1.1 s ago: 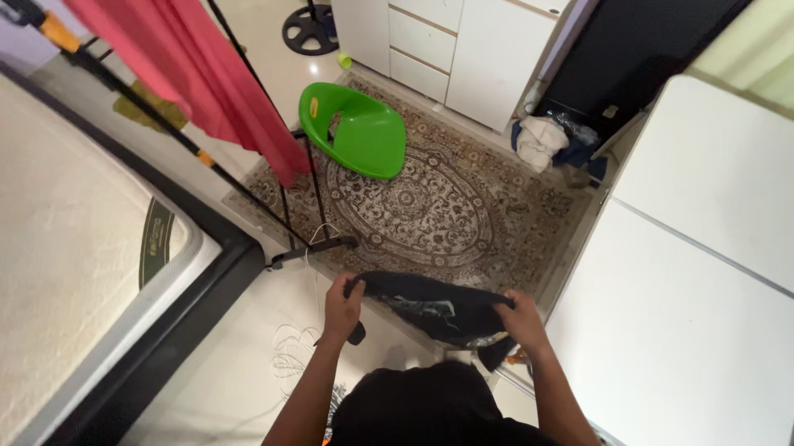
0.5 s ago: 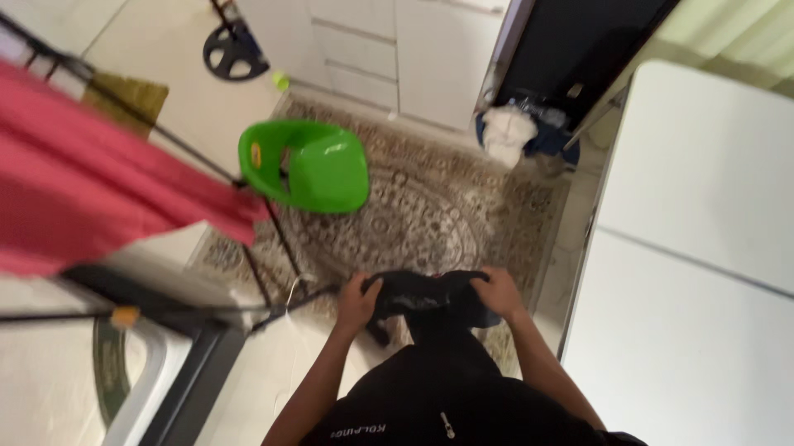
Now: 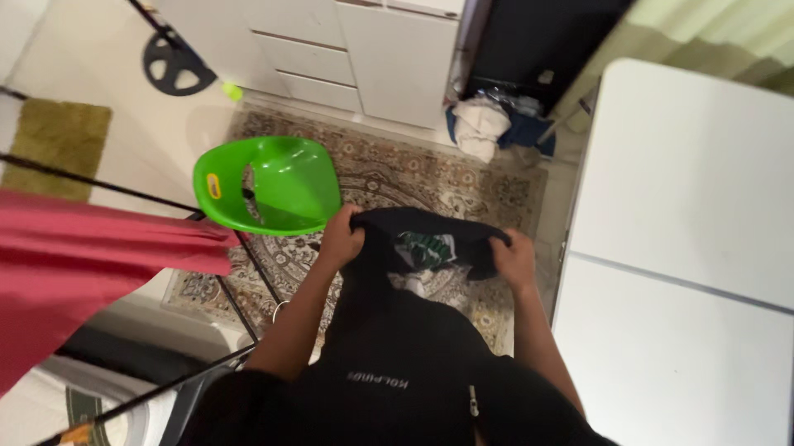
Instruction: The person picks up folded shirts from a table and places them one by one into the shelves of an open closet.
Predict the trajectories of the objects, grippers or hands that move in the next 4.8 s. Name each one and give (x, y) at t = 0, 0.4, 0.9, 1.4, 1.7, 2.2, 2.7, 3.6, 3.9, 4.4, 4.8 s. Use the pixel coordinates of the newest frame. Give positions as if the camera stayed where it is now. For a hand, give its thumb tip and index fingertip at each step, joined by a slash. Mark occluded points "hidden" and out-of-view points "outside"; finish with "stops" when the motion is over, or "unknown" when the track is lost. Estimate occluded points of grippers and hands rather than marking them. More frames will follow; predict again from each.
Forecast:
black T-shirt with green and white Drive Pride print: (429, 245) (418, 189) (419, 136) (470, 122) (599, 154) (662, 252) (664, 244) (654, 228) (658, 225) (696, 221) (704, 241)
left hand: (359, 227)/(359, 214) (349, 134)/(356, 120) (354, 76)/(358, 77) outside outside (782, 103)/outside (588, 214)/(616, 199) (632, 201)/(660, 191) (633, 199)/(662, 187) (604, 195)/(643, 186) (567, 204)/(609, 199)
right hand: (492, 239)/(497, 243) (493, 228)/(491, 236) (477, 189)/(483, 191) (531, 225)/(531, 220) (622, 304)/(628, 299) (767, 343)/(774, 345) (607, 265)/(630, 272) (612, 249)/(632, 264) (628, 250)/(650, 262) (619, 240)/(645, 250) (572, 243)/(595, 250)

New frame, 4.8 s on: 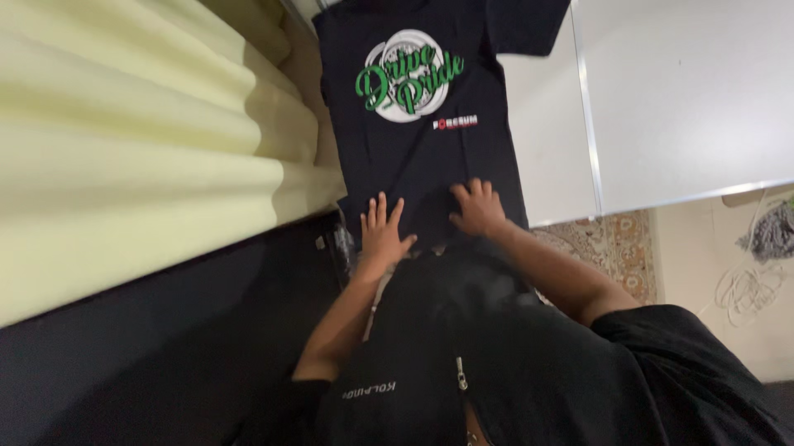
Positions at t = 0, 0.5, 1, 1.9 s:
black T-shirt with green and white Drive Pride print: (417, 102) (393, 211) stops
left hand: (414, 237)/(400, 199) (413, 266)/(398, 226) (478, 308)/(482, 272) (548, 383)/(533, 366)
right hand: (453, 219)/(455, 189) (462, 249)/(464, 237) (530, 401)/(539, 397) outside

